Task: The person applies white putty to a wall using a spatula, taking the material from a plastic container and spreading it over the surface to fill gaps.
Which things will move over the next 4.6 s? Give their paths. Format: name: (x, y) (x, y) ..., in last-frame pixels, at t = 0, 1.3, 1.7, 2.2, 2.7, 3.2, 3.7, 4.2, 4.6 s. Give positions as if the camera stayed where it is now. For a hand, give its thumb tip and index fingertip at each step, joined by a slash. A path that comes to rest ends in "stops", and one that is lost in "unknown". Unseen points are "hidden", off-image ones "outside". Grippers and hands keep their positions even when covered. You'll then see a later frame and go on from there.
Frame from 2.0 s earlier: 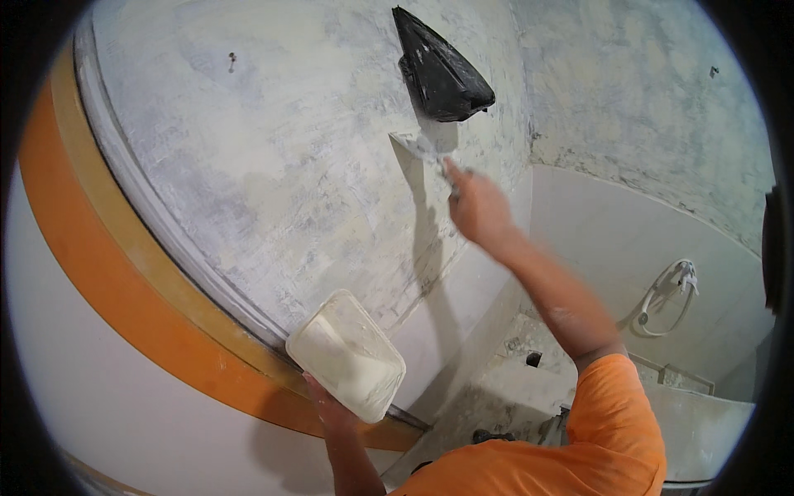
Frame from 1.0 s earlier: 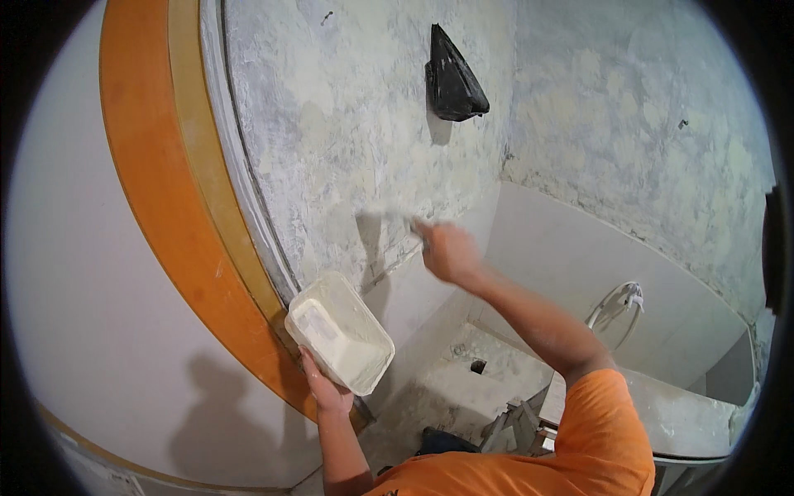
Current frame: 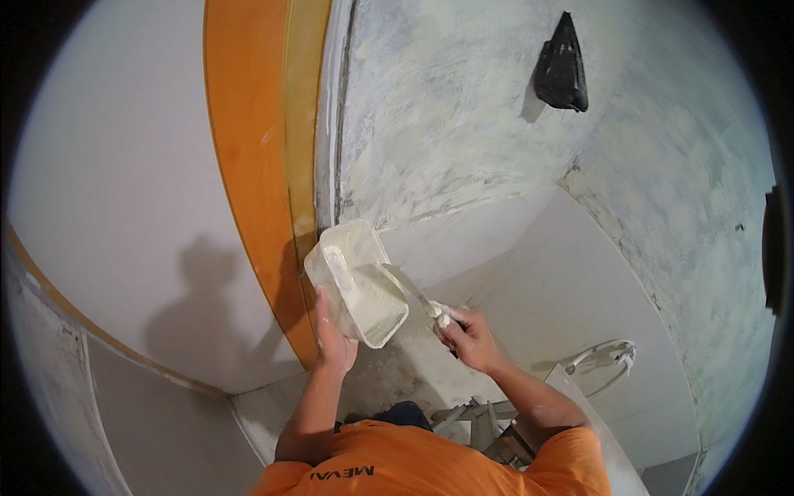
white plastic putty container: (356, 284) (326, 282) (328, 278) (357, 287) (372, 298) (381, 294) (384, 298) (376, 292) (385, 295)
metal putty knife with dark handle: (429, 306) (411, 327) (419, 334) (447, 296) (416, 320) (431, 317) (417, 333) (412, 321) (436, 301)
left hand: (315, 290)/(339, 273) (292, 301)/(293, 279) (301, 295)/(300, 280) (319, 299)/(328, 277) (334, 294)/(352, 281) (347, 289)/(369, 281) (357, 295)/(364, 288) (340, 295)/(361, 283) (350, 295)/(373, 286)
right hand: (439, 329)/(430, 311) (431, 345)/(431, 349) (440, 338)/(432, 349) (454, 324)/(459, 314) (443, 347)/(434, 319) (455, 340)/(448, 318) (433, 343)/(431, 343) (431, 334)/(421, 331) (453, 327)/(453, 302)

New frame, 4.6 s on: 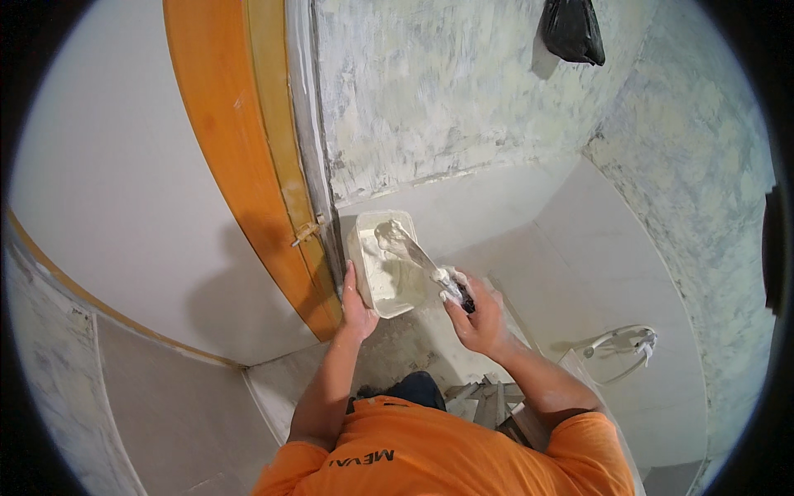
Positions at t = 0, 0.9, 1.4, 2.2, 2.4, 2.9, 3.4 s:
white plastic putty container: (387, 264) (375, 266) (375, 266) (370, 258) (385, 266) (380, 261) (377, 255)
metal putty knife with dark handle: (434, 272) (415, 295) (426, 301) (409, 312) (427, 282) (427, 292) (427, 305)
left hand: (348, 264)/(375, 255) (337, 265)/(363, 256) (334, 265)/(360, 253) (330, 272)/(349, 254) (345, 273)/(369, 256) (345, 272)/(367, 256) (377, 271)/(347, 250)
right hand: (453, 301)/(453, 273) (445, 314)/(434, 289) (441, 320)/(436, 300) (428, 319)/(415, 318) (442, 303)/(431, 286) (446, 313)/(440, 300) (436, 321)/(428, 299)

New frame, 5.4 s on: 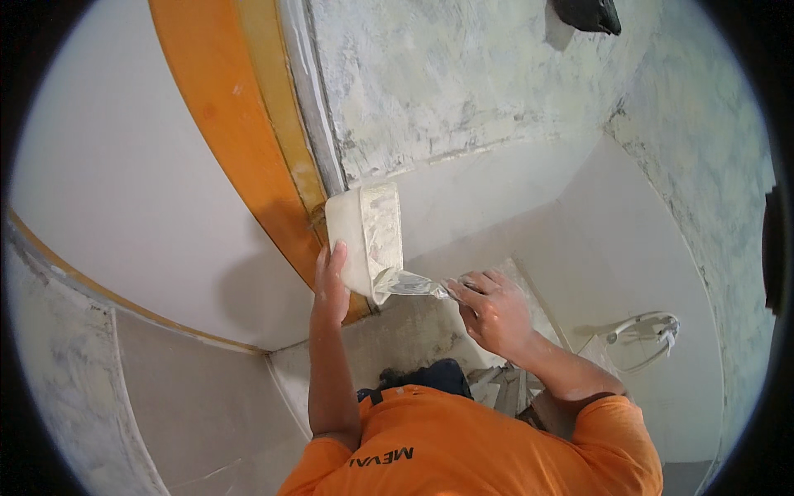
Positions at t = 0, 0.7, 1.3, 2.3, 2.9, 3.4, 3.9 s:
white plastic putty container: (365, 242) (418, 282) (399, 268) (364, 210) (323, 216) (325, 232) (305, 241)
metal putty knife with dark handle: (429, 288) (452, 311) (457, 279) (412, 94) (409, 142) (397, 160) (378, 89)
left hand: (337, 244)/(338, 238) (397, 270)/(413, 280) (374, 263)/(398, 268) (322, 222)/(353, 203) (282, 232)/(306, 209) (284, 247)/(306, 225) (271, 259)/(291, 237)
right hand: (468, 306)/(451, 283) (477, 319)/(471, 308) (482, 291)/(485, 294) (422, 118)/(423, 135) (413, 156)/(411, 174) (397, 175)/(397, 195) (380, 103)/(380, 127)

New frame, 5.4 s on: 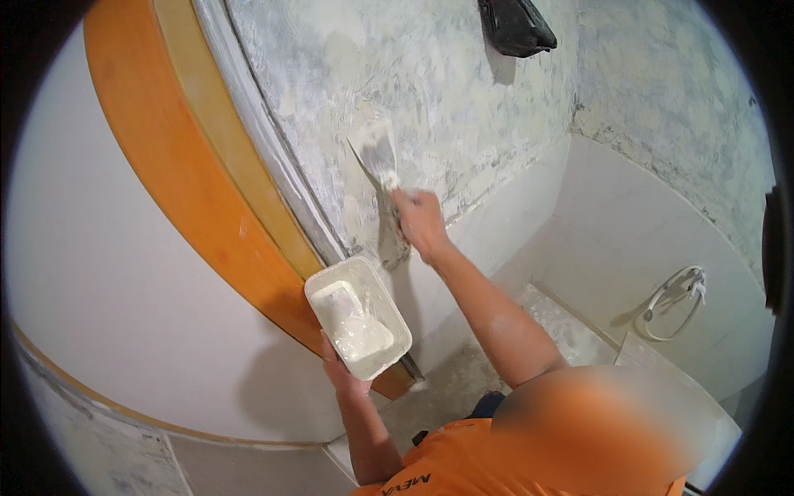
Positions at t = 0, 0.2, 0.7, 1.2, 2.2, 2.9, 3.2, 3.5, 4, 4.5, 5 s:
white plastic putty container: (357, 317) (359, 307) (360, 319) (368, 304) (288, 226) (265, 252) (265, 246) (284, 250) (288, 243) (288, 256) (283, 252)
metal putty knife with dark handle: (388, 177) (423, 260) (373, 90) (449, 224) (409, 100) (356, 172) (349, 69) (334, 76) (337, 27) (369, 171) (361, 189)
left hand: (324, 331)/(340, 314) (322, 325)/(340, 302) (321, 333)/(338, 310) (330, 322)/(346, 298) (239, 261)/(261, 224) (228, 293)/(246, 255) (244, 289)/(245, 250) (248, 282)/(259, 251) (238, 279)/(261, 235) (244, 292)/(263, 256) (243, 294)/(262, 253)
right hand: (393, 191)/(400, 220) (426, 269)/(432, 290) (381, 103)/(391, 140) (454, 231)/(463, 259) (408, 136)/(410, 135) (383, 210)/(383, 170) (388, 120)/(389, 85) (363, 120)/(364, 89) (377, 62)/(379, 45) (396, 188)/(400, 167) (384, 218)/(385, 199)

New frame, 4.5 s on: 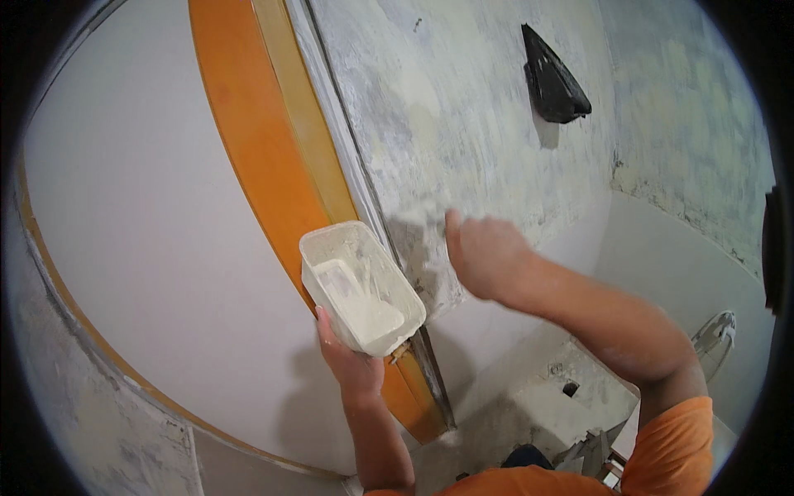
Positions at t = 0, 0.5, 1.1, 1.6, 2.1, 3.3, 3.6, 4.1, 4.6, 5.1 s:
white plastic putty container: (361, 288) (358, 284) (356, 292) (375, 246) (391, 236) (419, 216) (402, 209) (389, 202) (420, 211) (404, 201)
metal putty knife with dark handle: (437, 224) (424, 240) (403, 120) (454, 46) (465, 120) (469, 50) (477, 122) (481, 194) (527, 205) (497, 243)
left hand: (319, 312)/(337, 285) (319, 313)/(338, 282) (314, 312)/(334, 282) (329, 264)/(354, 243) (338, 242)/(365, 226) (371, 216)/(397, 212) (347, 210)/(381, 201) (331, 214)/(361, 191) (362, 223)/(392, 203) (346, 211)/(377, 192)
right hand: (457, 240)/(461, 223) (441, 266)/(444, 250) (439, 162)/(437, 147) (498, 63)/(483, 51) (493, 146)/(485, 123) (508, 72)/(495, 55) (511, 147)/(505, 127) (514, 222)/(508, 202) (581, 241)/(572, 213) (565, 258)/(535, 232)

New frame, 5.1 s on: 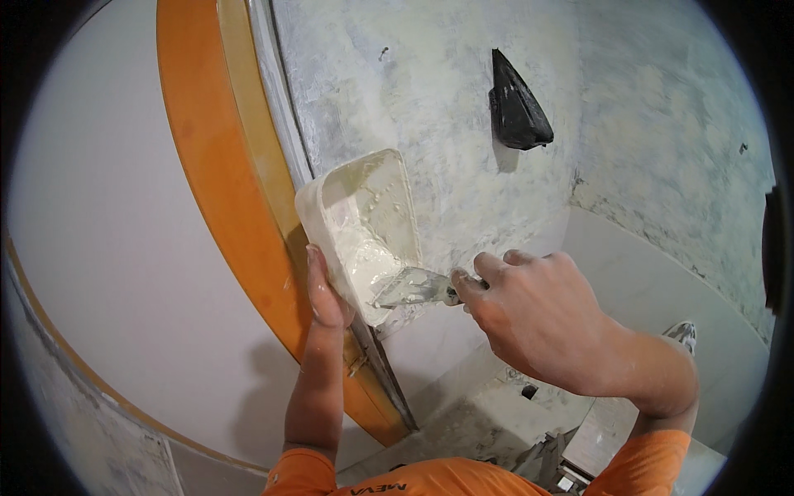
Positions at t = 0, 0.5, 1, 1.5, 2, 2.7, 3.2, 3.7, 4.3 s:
white plastic putty container: (360, 233) (354, 241) (369, 229) (382, 213) (329, 235) (346, 234) (337, 238) (343, 236) (331, 234)
metal putty knife with dark handle: (440, 290) (432, 264) (433, 216) (438, 111) (411, 104) (422, 100) (424, 186) (408, 100) (444, 182)
left hand: (305, 244)/(335, 222) (300, 253)/(331, 229) (318, 243)/(353, 224) (322, 231)/(375, 213) (279, 257)/(312, 230) (285, 250)/(326, 224) (283, 258)/(317, 234) (286, 251)/(319, 225) (272, 251)/(309, 224)
right hand: (503, 306)/(477, 280) (484, 274)/(472, 255) (459, 229)/(458, 232) (466, 131)/(455, 146) (416, 133)/(428, 102) (425, 131)/(440, 98) (424, 214)/(435, 185) (408, 127)/(426, 99) (459, 214)/(464, 182)

